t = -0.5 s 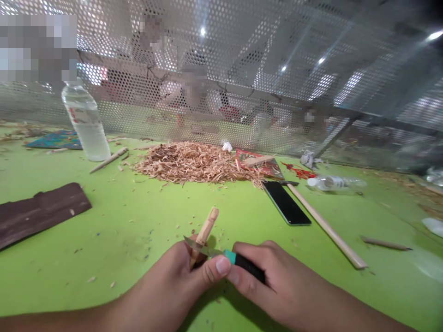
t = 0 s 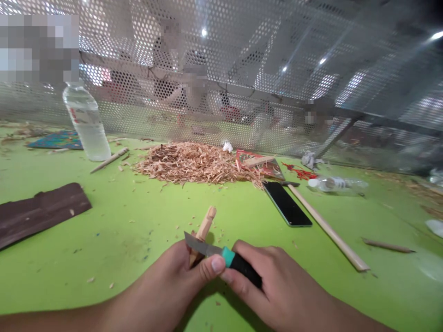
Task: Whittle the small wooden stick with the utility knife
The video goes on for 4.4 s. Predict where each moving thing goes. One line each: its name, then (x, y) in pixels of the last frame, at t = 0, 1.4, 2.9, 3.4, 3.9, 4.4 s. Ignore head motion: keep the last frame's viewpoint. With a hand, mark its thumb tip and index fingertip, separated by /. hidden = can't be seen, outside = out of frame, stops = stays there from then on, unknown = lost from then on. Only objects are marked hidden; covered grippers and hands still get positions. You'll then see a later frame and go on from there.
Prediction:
black and teal utility knife: (228, 257) (234, 273) (230, 260) (228, 258) (232, 261) (232, 262)
left hand: (237, 260)/(231, 280) (240, 261)/(239, 307) (238, 267)/(226, 268) (237, 265)/(234, 245) (236, 258)/(226, 219) (237, 261)/(232, 227)
right hand: (219, 269)/(242, 283) (221, 251)/(248, 319) (218, 276)/(243, 288) (214, 274)/(250, 280) (217, 282)/(250, 286) (217, 285)/(250, 288)

